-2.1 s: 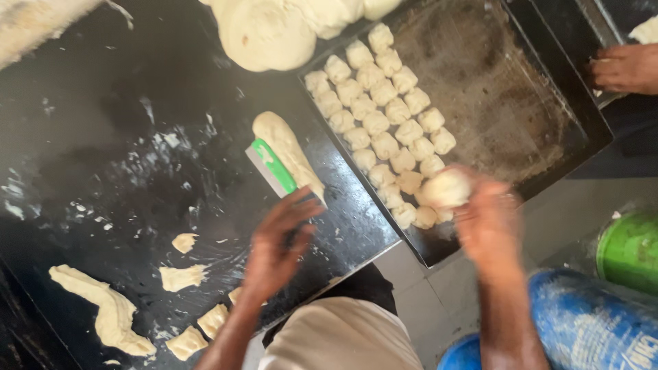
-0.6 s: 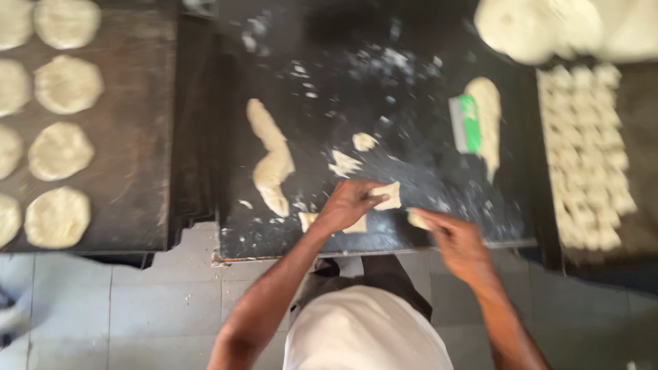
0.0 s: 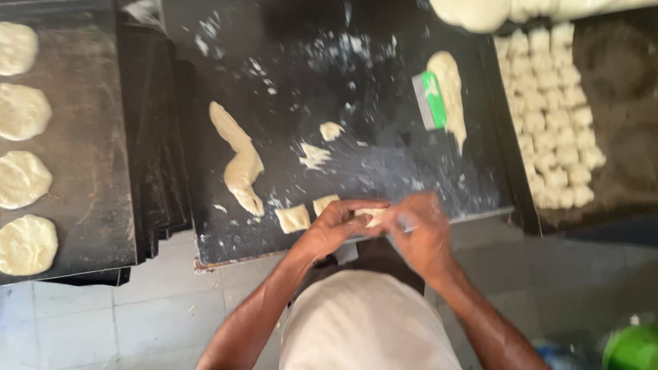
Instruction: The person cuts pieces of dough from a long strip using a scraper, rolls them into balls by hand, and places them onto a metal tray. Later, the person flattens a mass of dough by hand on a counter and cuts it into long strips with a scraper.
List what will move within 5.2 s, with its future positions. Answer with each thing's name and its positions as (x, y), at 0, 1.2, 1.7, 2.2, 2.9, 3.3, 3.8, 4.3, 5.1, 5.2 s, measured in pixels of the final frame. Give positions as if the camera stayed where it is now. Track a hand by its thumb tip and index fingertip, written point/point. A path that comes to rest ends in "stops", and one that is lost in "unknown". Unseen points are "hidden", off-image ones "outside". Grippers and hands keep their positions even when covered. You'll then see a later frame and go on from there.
green-handled dough scraper: (429, 100) (429, 100) (429, 100) (429, 100) (429, 100) (429, 100) (429, 100) (429, 100) (385, 108) (383, 101)
small dough piece: (372, 217) (570, 191) stops
small dough piece: (325, 205) (325, 205) (254, 207) (263, 207) (319, 213) (339, 203) (393, 194) (611, 226) hidden hidden
small dough piece: (293, 218) (293, 218) (293, 218) (293, 218) (293, 218) (293, 218) (293, 218) (293, 218) (250, 228) (272, 224)
small dough scrap: (330, 131) (330, 131) (300, 151) (305, 195) hidden hidden hidden hidden hidden hidden
left hand: (369, 220)/(384, 205) (321, 191)/(324, 172) (233, 213)/(252, 198) (266, 213)/(260, 203) (318, 213)/(330, 195) (341, 213)/(344, 188) (382, 203)/(386, 199) (405, 173)/(416, 166) (239, 232)/(243, 212) (272, 239)/(271, 218)
right hand: (387, 218)/(389, 213) (600, 193)/(595, 189) (307, 144)/(309, 134) (318, 202)/(310, 195) (333, 226)/(323, 213) (352, 214)/(349, 208) (397, 222)/(394, 203) (620, 240)/(613, 230) (379, 130)/(390, 102) (379, 127)/(387, 101)

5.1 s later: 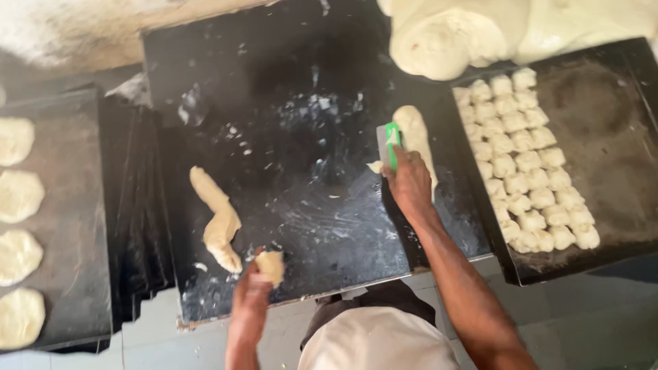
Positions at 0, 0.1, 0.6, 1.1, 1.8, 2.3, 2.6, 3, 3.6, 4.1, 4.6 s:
green-handled dough scraper: (389, 145) (386, 139) (373, 142) stops
long bent dough strip: (223, 217) (223, 217) (223, 217) (223, 217) (223, 217) (223, 217) (223, 217) (223, 217) (223, 217) (223, 217) (245, 245)
tapered dough strip: (416, 139) (416, 139) (407, 141) (402, 144) stops
small dough piece: (269, 267) (290, 262) (329, 245) (340, 226) (316, 258) (350, 229) (391, 225) (487, 171) (545, 74) (531, 68) (518, 62)
left hand: (260, 272)/(263, 252) (291, 277)/(289, 256) (331, 258)/(333, 239) (343, 234)/(344, 227) (312, 279)/(318, 260) (349, 238)/(352, 221) (376, 223)/(393, 223) (431, 195)/(464, 172) (265, 256)/(270, 246) (236, 288)/(201, 286) (235, 273)/(225, 254)
right hand: (385, 165)/(393, 139) (384, 163)/(389, 139) (420, 192)/(413, 187) (410, 252)/(401, 243) (325, 270)/(320, 241) (388, 272)/(379, 253) (392, 244)/(390, 222) (513, 159)/(496, 155) (530, 92)/(551, 73) (249, 233)/(232, 211) (272, 228)/(274, 199)

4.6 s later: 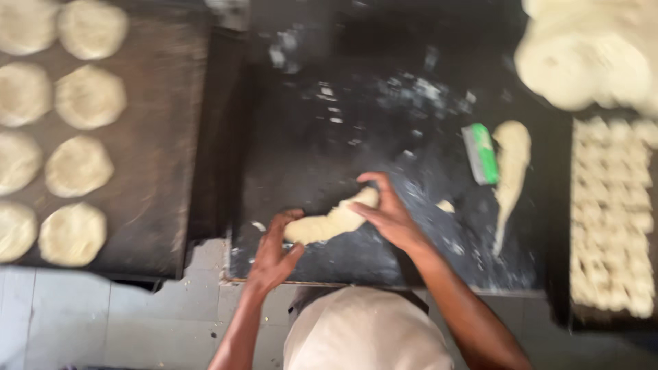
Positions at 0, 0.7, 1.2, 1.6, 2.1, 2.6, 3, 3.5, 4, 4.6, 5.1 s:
green-handled dough scraper: (480, 154) (469, 150) (441, 203) (415, 252) (480, 240) (513, 218) (502, 160) stops
long bent dough strip: (333, 221) (441, 260) (406, 272) (460, 294) hidden hidden hidden hidden hidden hidden hidden
small dough piece: hidden hidden hidden (378, 279) (368, 252) (362, 266) (412, 242) (462, 260) (406, 273) (447, 251) (559, 245)
left hand: (306, 242)/(301, 219) (381, 262)/(373, 238) (333, 284)/(326, 252) (371, 296)/(370, 269) (359, 261)/(358, 228) (365, 270)/(364, 256) (422, 246)/(417, 235) (450, 278)/(460, 255) (391, 296)/(410, 281) (435, 259)/(435, 241) (539, 256)/(569, 250)
right hand: (356, 210)/(366, 179) (456, 148)/(472, 127) (339, 242)/(344, 221) (409, 254)/(420, 236) (473, 241)/(488, 223) (499, 217)/(516, 199) (515, 206)/(511, 191) (474, 267)/(482, 253) (418, 292)/(425, 265) (468, 272)/(472, 245) (573, 259)/(573, 248)

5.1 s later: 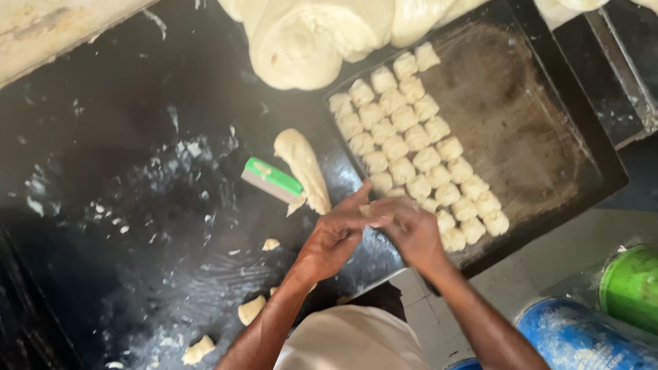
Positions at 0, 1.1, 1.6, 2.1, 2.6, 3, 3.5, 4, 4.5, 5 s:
small dough piece: (370, 211) (432, 81) stops
small dough piece: hidden (236, 247) (271, 217) (277, 283) (294, 291) (299, 274) (288, 254) (368, 229) (451, 100) (444, 102)
small dough piece: (298, 286) (298, 286) (298, 286) (298, 286) (298, 286) (298, 286) (298, 286) (298, 286) (298, 286) (275, 283)
left hand: (358, 232)/(376, 212) (229, 258)/(234, 247) (269, 225)/(267, 212) (275, 290)/(272, 258) (287, 301)/(297, 278) (295, 286)/(295, 268) (287, 261)/(282, 241) (357, 229)/(370, 216) (302, 227)/(303, 214) (267, 282)/(275, 267)
right hand: (385, 217)/(374, 210) (291, 255)/(289, 253) (322, 260)/(312, 250) (282, 289)/(271, 255) (297, 305)/(294, 289) (305, 220)/(297, 215) (300, 260)/(295, 247) (373, 241)/(365, 227) (462, 87)/(462, 90) (327, 217)/(328, 209)

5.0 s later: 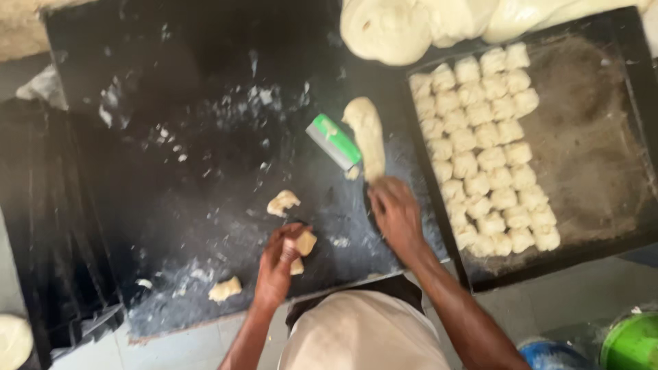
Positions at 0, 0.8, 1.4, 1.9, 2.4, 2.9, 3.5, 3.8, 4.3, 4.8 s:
tapered dough strip: (368, 139) (378, 126) (378, 126) (378, 126) (378, 126) (378, 126) (362, 133) (372, 132) stops
small dough piece: (303, 243) (336, 252) (337, 248) (336, 221) (422, 171) (528, 109) stops
small dough piece: (296, 266) (296, 266) (296, 266) (296, 266) (296, 266) (296, 266) (289, 255) (302, 244) (301, 269) (326, 262)
left hand: (297, 239)/(307, 227) (318, 268)/(328, 245) (314, 281)/(324, 269) (333, 236)/(334, 220) (396, 226)/(421, 216) (299, 238)/(300, 216) (289, 259)/(287, 242) (303, 250)/(303, 235) (297, 269)/(313, 248) (324, 267)/(330, 242)
right hand: (372, 187)/(374, 179) (349, 276)/(351, 236) (332, 280)/(332, 253) (380, 305)/(361, 277) (416, 233)/(420, 219) (552, 125)/(586, 110) (367, 176)/(361, 163) (362, 249)/(351, 241) (316, 291)/(302, 279) (336, 277)/(331, 268)

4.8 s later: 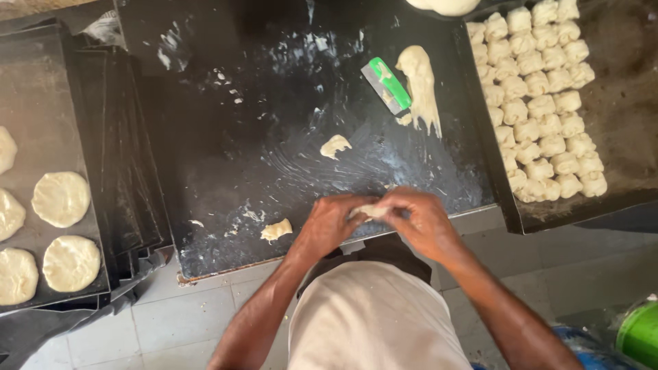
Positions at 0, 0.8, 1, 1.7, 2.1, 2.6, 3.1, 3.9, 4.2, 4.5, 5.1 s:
green-handled dough scraper: (386, 85) (386, 85) (386, 85) (386, 85) (344, 88) (295, 209) (371, 186) (339, 94) stops
tapered dough strip: (421, 87) (421, 87) (419, 99) (425, 109) (356, 205) (359, 213) (365, 205) hidden hidden hidden hidden
small dough piece: (371, 211) (490, 139) (570, 108) (568, 93) stops
small dough piece: hidden hidden hidden hidden hidden hidden (343, 218) (314, 194) (287, 156) (318, 155) (348, 197)
ragged dough end piece: hidden hidden hidden hidden hidden hidden hidden (387, 175) (326, 157) hidden hidden
left hand: (366, 220)/(372, 196) (464, 141)/(478, 125) (432, 72)/(429, 49) (430, 110)/(415, 105) (328, 223)/(324, 213) (303, 241)/(302, 235) (340, 239)/(342, 222) (312, 200)/(304, 193) (291, 164)/(285, 152) (320, 162)/(314, 151) (346, 203)/(359, 186)
right hand: (382, 224)/(377, 215) (502, 146)/(506, 133) (586, 110)/(583, 105) (521, 109)/(529, 82) (342, 102)/(351, 72) (306, 212)/(305, 193) (380, 192)/(382, 173) (386, 195)/(379, 177) (339, 169)/(328, 158) (337, 210)/(321, 205) (356, 224)/(345, 205)

